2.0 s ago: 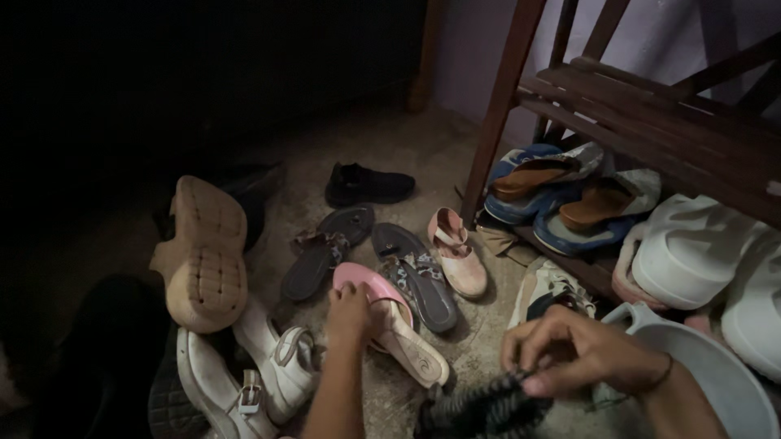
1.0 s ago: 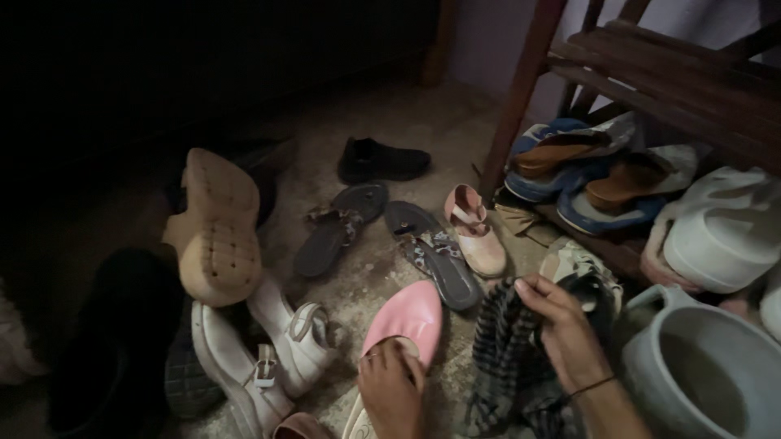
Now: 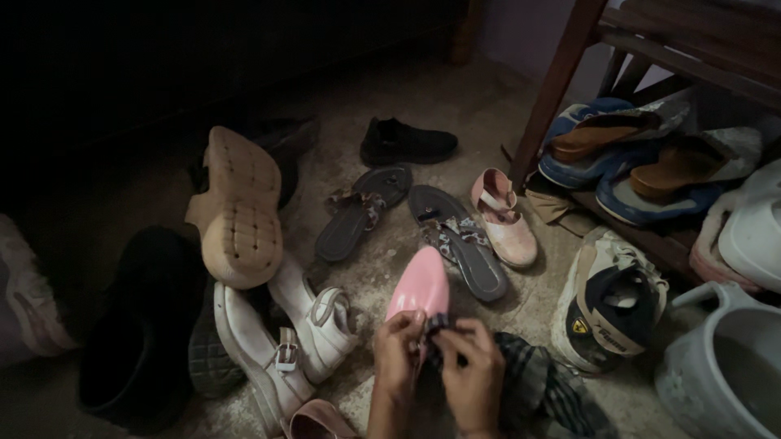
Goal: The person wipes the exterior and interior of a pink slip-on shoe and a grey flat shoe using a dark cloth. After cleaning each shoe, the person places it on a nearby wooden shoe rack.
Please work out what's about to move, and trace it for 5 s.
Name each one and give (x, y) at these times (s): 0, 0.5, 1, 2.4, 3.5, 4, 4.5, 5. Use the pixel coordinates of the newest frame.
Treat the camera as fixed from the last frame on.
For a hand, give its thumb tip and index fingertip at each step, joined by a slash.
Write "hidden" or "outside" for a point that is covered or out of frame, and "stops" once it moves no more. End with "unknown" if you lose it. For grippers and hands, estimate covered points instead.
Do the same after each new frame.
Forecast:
pink pointed slip-on shoe: (417, 305) (411, 302) (410, 298) (409, 296) (408, 294) (404, 289) (401, 294) (413, 308)
dark checked cloth: (531, 380) (526, 384) (524, 385) (523, 383) (519, 382) (510, 369) (461, 320) (451, 303)
left hand: (420, 314)/(427, 324) (409, 306)/(411, 321) (409, 305)/(417, 320) (414, 305)/(423, 322) (419, 306)/(425, 317) (412, 305)/(422, 315) (404, 310)/(412, 315) (418, 330)/(423, 328)
right hand: (442, 339)/(445, 331) (431, 350)/(437, 347) (431, 347)/(443, 330) (432, 334)/(439, 328) (443, 317)/(448, 311) (441, 321)/(446, 310) (430, 271)/(431, 263) (417, 253)/(422, 246)

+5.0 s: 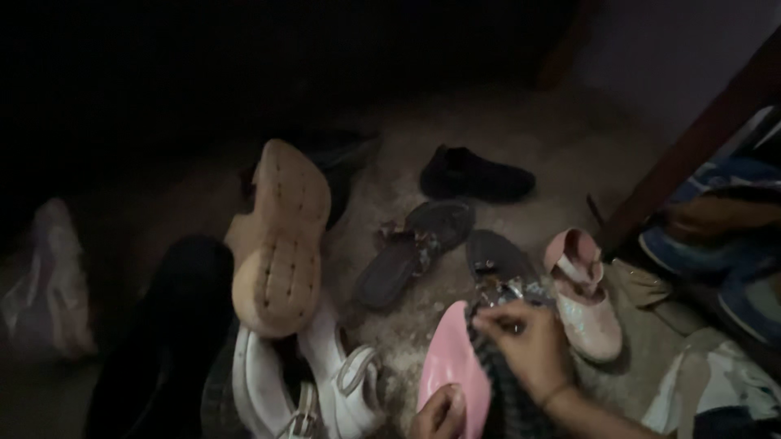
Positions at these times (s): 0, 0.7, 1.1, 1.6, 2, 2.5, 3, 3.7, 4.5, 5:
pink pointed slip-on shoe: (454, 370) (459, 372) (461, 376) (465, 380) (466, 382) (473, 383) (472, 388) stops
dark checked cloth: (510, 396) (519, 407) (532, 414) (535, 428) outside outside outside outside outside outside
left hand: (456, 399)/(461, 396) (470, 393)/(471, 407) (477, 397)/(472, 412) (498, 407)/(479, 416) (497, 414)/(484, 414) (480, 423)/(492, 417) (485, 437)/(491, 432) (484, 433)/(495, 437) (481, 437)/outside (482, 436)/outside
right hand: (477, 322)/(484, 313) (478, 320)/(486, 311) (469, 314)/(479, 307) (481, 330)/(488, 320) (490, 346)/(495, 337) (509, 399)/(510, 386) (508, 391)/(502, 380) (487, 363)/(487, 356) (489, 337)/(482, 322) (485, 333)/(475, 319)

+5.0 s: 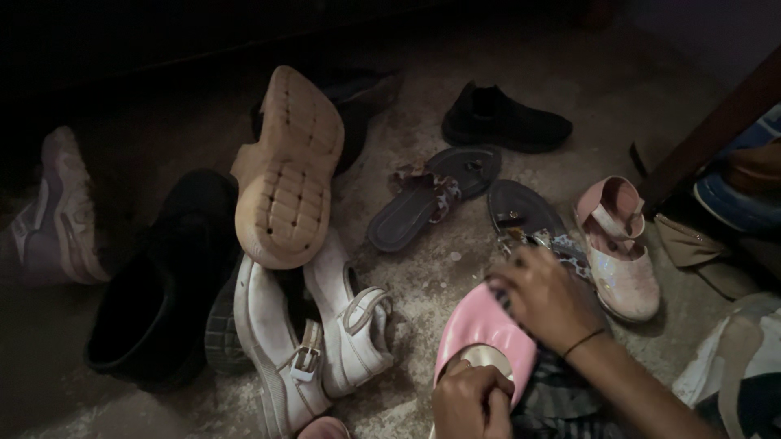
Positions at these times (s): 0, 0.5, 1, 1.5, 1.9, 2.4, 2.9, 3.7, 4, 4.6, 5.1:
pink pointed slip-on shoe: (483, 341) (489, 347) (494, 350) (549, 352) (487, 357) (474, 357) (470, 360) (469, 357) (470, 357) (479, 365) (473, 366)
dark checked cloth: (564, 398) (575, 432) outside outside outside outside (640, 437) (635, 432) (640, 438) outside (619, 424)
left hand: (495, 389)/(503, 394) (530, 395)/(514, 395) (528, 402)/(510, 386) (522, 411)/(534, 382) (447, 347)/(482, 349) (462, 342)/(483, 338) (454, 340)/(483, 333) (459, 339)/(479, 325) (467, 337)/(485, 333) (493, 336)/(487, 349) (478, 332)/(474, 349)
right hand: (505, 287)/(495, 273) (531, 335)/(513, 317) (551, 410)/(558, 363) outside/(624, 415) outside/(625, 421) outside/(505, 414) (504, 403)/(493, 368) (499, 392)/(504, 349) (510, 367)/(519, 326) (520, 356)/(508, 310) (506, 333)/(493, 298)

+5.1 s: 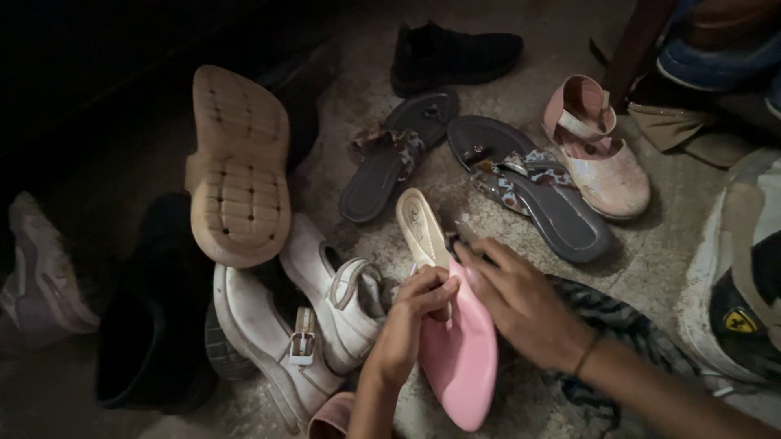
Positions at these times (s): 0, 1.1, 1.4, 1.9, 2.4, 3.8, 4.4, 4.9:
pink pointed slip-on shoe: (454, 317) (451, 317) (464, 337) (474, 328) (461, 338) (459, 335) (463, 329) (469, 329)
dark checked cloth: (610, 335) (617, 371) (591, 387) (620, 385) (609, 324) (619, 321) (639, 333) (631, 343)
left hand: (451, 282)/(453, 300) (454, 284)/(454, 300) (492, 354)/(485, 317) (478, 414)/(467, 309) (478, 397)/(396, 282) (479, 397)/(410, 283) (475, 393)/(417, 293) (475, 395)/(423, 297)
right hand: (478, 274)/(462, 244) (504, 432)/(484, 393) (581, 301)/(559, 282) (592, 275)/(565, 250) (499, 332)/(455, 308) (539, 348)/(477, 333) (562, 328)/(530, 270) (585, 322)/(542, 272)

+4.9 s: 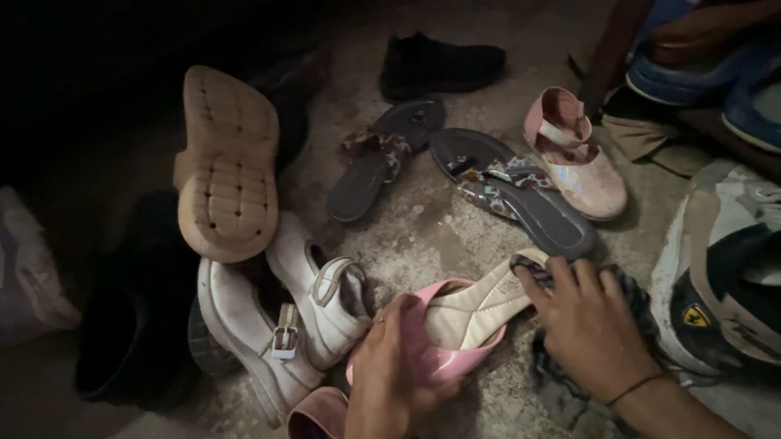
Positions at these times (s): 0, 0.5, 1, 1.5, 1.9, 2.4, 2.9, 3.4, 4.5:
pink pointed slip-on shoe: (449, 323) (450, 323) (453, 323) (452, 323) (449, 324) (463, 322) (459, 316) (470, 306) (501, 249)
dark checked cloth: (598, 335) (593, 329) (599, 324) (584, 342) (606, 315) (623, 315) (626, 313) (622, 312) (599, 352)
left hand: (455, 386)/(407, 293) (455, 386)/(406, 289) (455, 386)/(407, 290) (456, 387)/(409, 294) (458, 385)/(413, 291) (457, 384)/(439, 287) (454, 360)/(449, 308) (496, 354)/(473, 288) (529, 307)/(511, 273)
right hand: (557, 317)/(518, 271) (551, 365)/(524, 290) (561, 346)/(530, 284) (558, 318)/(519, 273) (522, 345)/(473, 299) (549, 327)/(530, 265) (553, 325)/(522, 258) (542, 332)/(520, 263) (530, 244)/(521, 176)

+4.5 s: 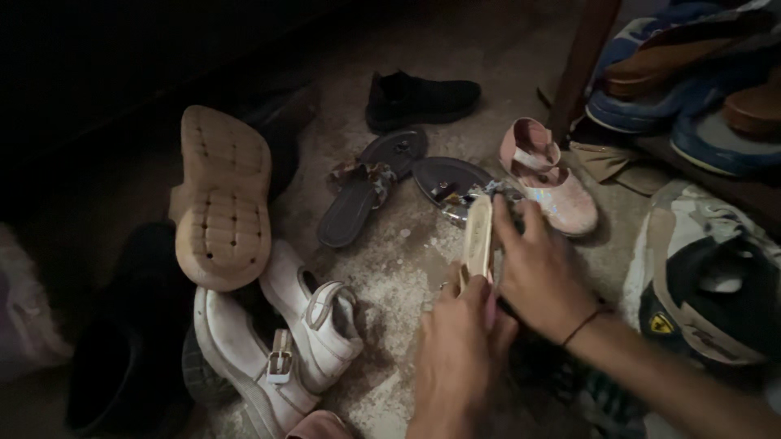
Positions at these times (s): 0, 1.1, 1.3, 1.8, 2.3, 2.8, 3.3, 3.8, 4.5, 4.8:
pink pointed slip-on shoe: (480, 268) (451, 312) (448, 305) (450, 264) (502, 197) outside hidden outside outside hidden
dark checked cloth: (567, 360) (582, 333) (585, 343) (575, 344) (551, 305) stops
left hand: (507, 322)/(490, 290) (485, 344)/(492, 314) (468, 341)/(476, 327) (463, 309)/(467, 308) (490, 271)/(521, 254) (760, 206)/outside outside outside (361, 210)/(348, 201) (347, 236)/(348, 237)
right hand: (508, 263)/(496, 201) (560, 223)/(528, 191) (579, 235)/(541, 192) (543, 295)/(520, 271) (598, 266)/(665, 130) outside outside outside (600, 138)/(650, 103) (485, 253)/(505, 238)

